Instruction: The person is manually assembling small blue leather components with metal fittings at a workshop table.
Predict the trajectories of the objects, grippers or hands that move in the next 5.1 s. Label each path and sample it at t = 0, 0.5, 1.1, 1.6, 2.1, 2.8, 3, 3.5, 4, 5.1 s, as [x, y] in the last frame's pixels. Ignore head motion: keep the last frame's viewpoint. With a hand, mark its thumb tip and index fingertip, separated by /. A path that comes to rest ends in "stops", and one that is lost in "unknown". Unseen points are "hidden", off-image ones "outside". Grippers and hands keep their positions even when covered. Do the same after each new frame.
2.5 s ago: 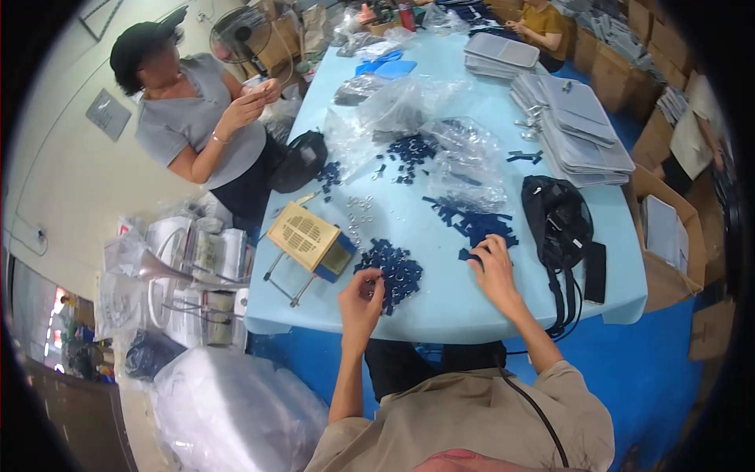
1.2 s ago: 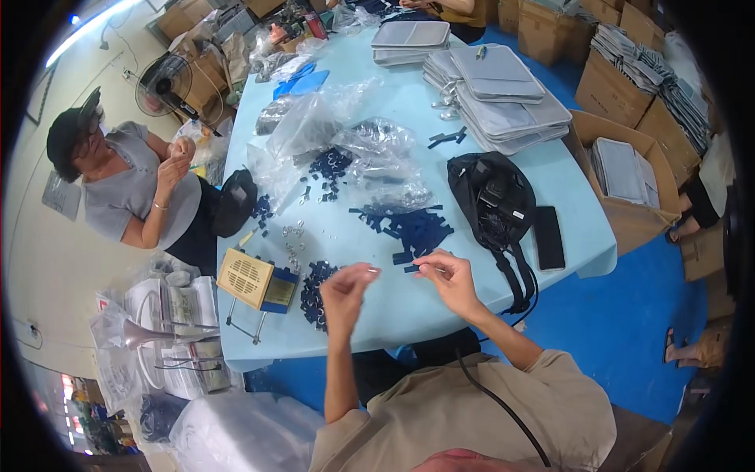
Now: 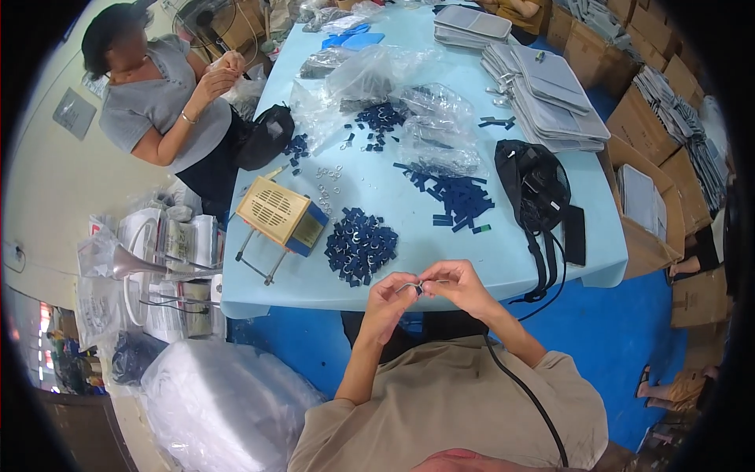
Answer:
navy blue leather strip: [419, 289] [414, 287] [408, 295] [409, 288] [420, 283] [259, 275] [262, 270] [262, 271] [260, 272] [379, 287]
small silver metal D-ring: [415, 284] [409, 286] [402, 295] [405, 288] hidden hidden hidden hidden hidden [374, 289]
left hand: [413, 290]/[415, 279] [410, 290]/[405, 284] [406, 300]/[399, 295] [409, 293]/[403, 288] [416, 291]/[413, 280] [257, 278]/[249, 277] [259, 273]/[252, 271] [260, 274]/[252, 271] [257, 276]/[250, 273] [381, 291]/[365, 281]
right hand: [425, 285]/[419, 281] [422, 289]/[419, 281] [417, 297]/[410, 290] [418, 292]/[413, 283] [425, 286]/[422, 281] [437, 258]/[434, 257] [437, 259]/[434, 258] [437, 260]/[433, 258] [436, 260]/[432, 258] [390, 288]/[386, 281]

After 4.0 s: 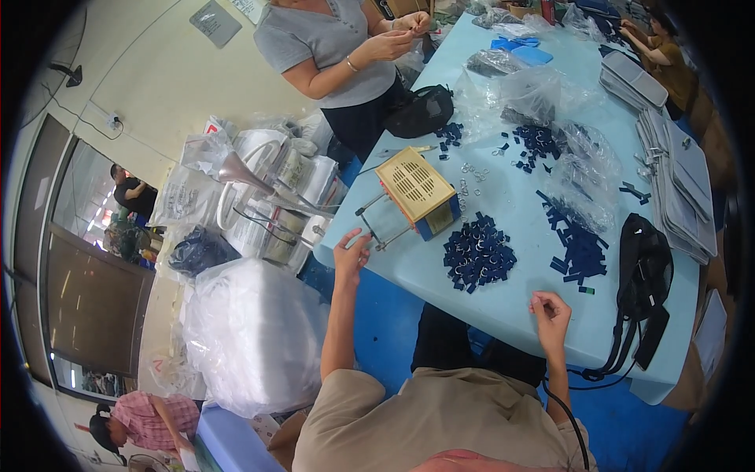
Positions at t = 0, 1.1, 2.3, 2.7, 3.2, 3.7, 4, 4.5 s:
navy blue leather strip: [372, 234] [483, 301] hidden hidden hidden hidden hidden hidden
navy blue leather strip: hidden hidden hidden hidden [582, 260] [544, 288] [531, 295] [522, 302]
small silver metal D-ring: hidden hidden hidden [510, 208] [526, 278] [531, 290] [518, 294] [509, 300]
left hand: [367, 236]/[360, 230] [482, 305]/[473, 289] [474, 183]/[474, 186] [505, 210]/[502, 205] [524, 284]/[526, 275] [529, 295]/[531, 283] [516, 299]/[518, 288] [506, 302]/[510, 290]
right hand: [535, 298]/[533, 295] [493, 306]/[492, 298] [556, 271]/[558, 270] [561, 268]/[570, 266] [579, 263]/[581, 255] [557, 285]/[559, 269] [540, 297]/[542, 287] [536, 299]/[531, 300]

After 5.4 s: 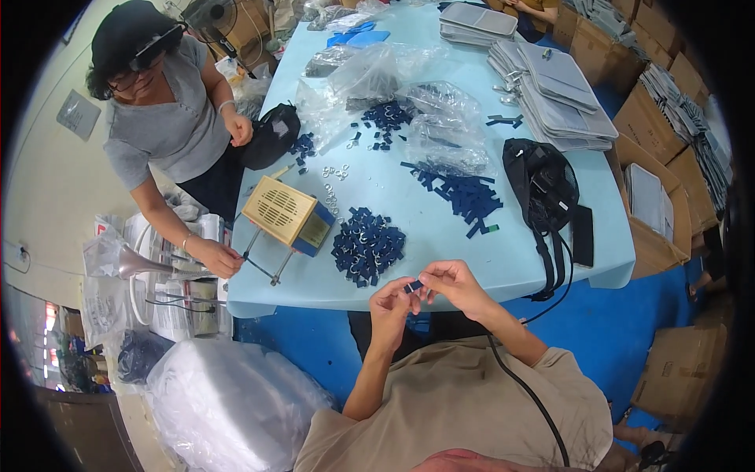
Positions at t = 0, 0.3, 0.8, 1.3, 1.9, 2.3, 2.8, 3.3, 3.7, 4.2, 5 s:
navy blue leather strip: [414, 286] [404, 287] [417, 286] [406, 296] [407, 294] [409, 291] [253, 280] [265, 271] [265, 272] [264, 272] [380, 294]
small silver metal D-ring: [409, 288] [398, 290] [413, 286] hidden hidden hidden hidden hidden hidden hidden [374, 296]
left hand: [408, 291]/[414, 279] [395, 291]/[406, 280] [412, 291]/[412, 281] [405, 301]/[402, 293] [404, 301]/[399, 288] [410, 299]/[406, 289] [256, 282]/[250, 283] [261, 275]/[254, 278] [260, 276]/[253, 276] [259, 277]/[252, 277] [373, 300]/[362, 301]
right hand: [422, 278]/[418, 285] [414, 280]/[413, 283] [418, 286]/[416, 281] [412, 299]/[406, 293] [413, 297]/[409, 292] [415, 292]/[414, 288] [440, 266]/[439, 268] [444, 263]/[443, 266] [443, 263]/[443, 267] [445, 263]/[443, 266] [388, 296]/[383, 283]

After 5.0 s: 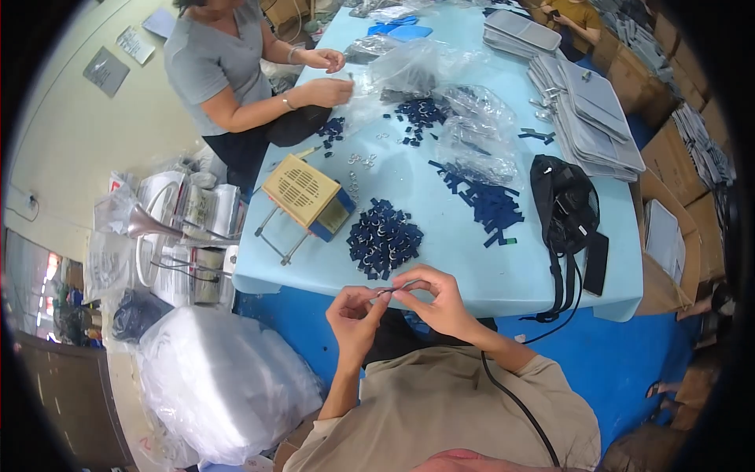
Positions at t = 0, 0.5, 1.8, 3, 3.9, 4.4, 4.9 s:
navy blue leather strip: [390, 290] [413, 281] hidden hidden hidden hidden hidden
small silver metal D-ring: [385, 291] [408, 281] hidden hidden hidden hidden hidden
navy blue leather strip: hidden hidden [497, 244] [436, 287] [437, 289] [449, 288] [386, 282]
left hand: [383, 295]/[371, 294] [407, 286]/[400, 282] [437, 178]/[439, 175] [431, 284]/[432, 275] [430, 290]/[428, 280] [440, 294]/[441, 288] [377, 287]/[375, 283]
right hand: [399, 293]/[396, 280] [422, 281]/[424, 266] [500, 248]/[498, 239] [445, 288]/[444, 280] [444, 296]/[441, 286] [453, 295]/[456, 290] [434, 293]/[437, 288]

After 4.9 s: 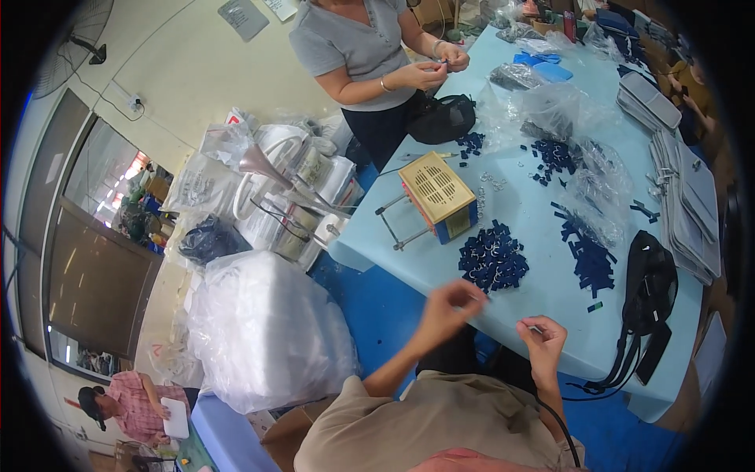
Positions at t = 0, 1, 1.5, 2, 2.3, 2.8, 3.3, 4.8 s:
navy blue leather strip: [486, 300] [390, 234] [389, 232] [432, 265] [495, 301] [517, 298] hidden hidden
small silver metal D-ring: hidden hidden hidden [426, 264] [489, 298] [514, 297] hidden hidden
left hand: [477, 301]/[477, 296] [385, 235]/[377, 228] [385, 234]/[376, 226] [424, 265]/[414, 255] [488, 302]/[481, 291] [511, 294]/[512, 284] [492, 181]/[494, 181] [513, 297]/[518, 290]
right hand: [521, 326]/[525, 322] [552, 314]/[550, 314] [551, 313]/[549, 313] [520, 311]/[520, 308] [501, 310]/[502, 298] [522, 299]/[523, 296] [563, 280]/[568, 273] [585, 271]/[588, 264]

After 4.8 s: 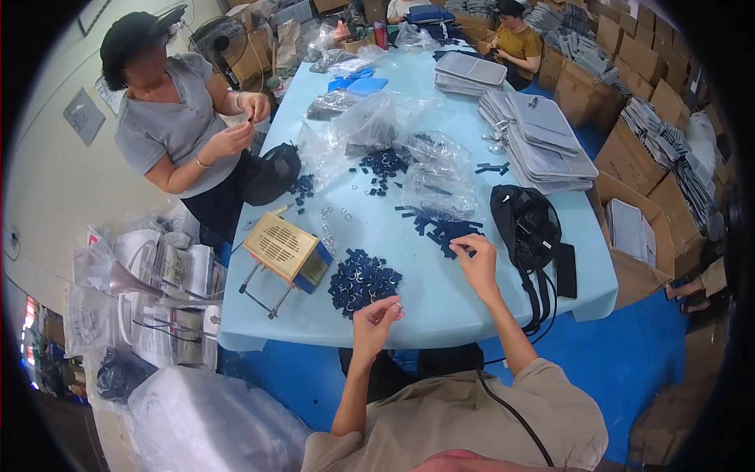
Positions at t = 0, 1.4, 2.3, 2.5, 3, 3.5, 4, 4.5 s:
navy blue leather strip: [453, 244] [413, 309] [414, 326] [417, 328] [412, 328] [413, 318] [401, 317] [254, 314]
small silver metal D-ring: [399, 304] [401, 312] [409, 326] [413, 326] [408, 324] [402, 322] [396, 320] hidden
left hand: [397, 306]/[399, 298] [398, 316]/[402, 307] [408, 329]/[408, 322] [411, 328]/[409, 323] [405, 327]/[402, 324] [410, 325]/[407, 319] [391, 322]/[387, 318] [252, 318]/[241, 317]
right hand: [454, 248]/[454, 240] [425, 313]/[424, 309] [422, 329]/[418, 320] [423, 329]/[419, 320] [417, 331]/[416, 322] [418, 322]/[420, 315] [420, 313]/[422, 307] [437, 306]/[439, 305]

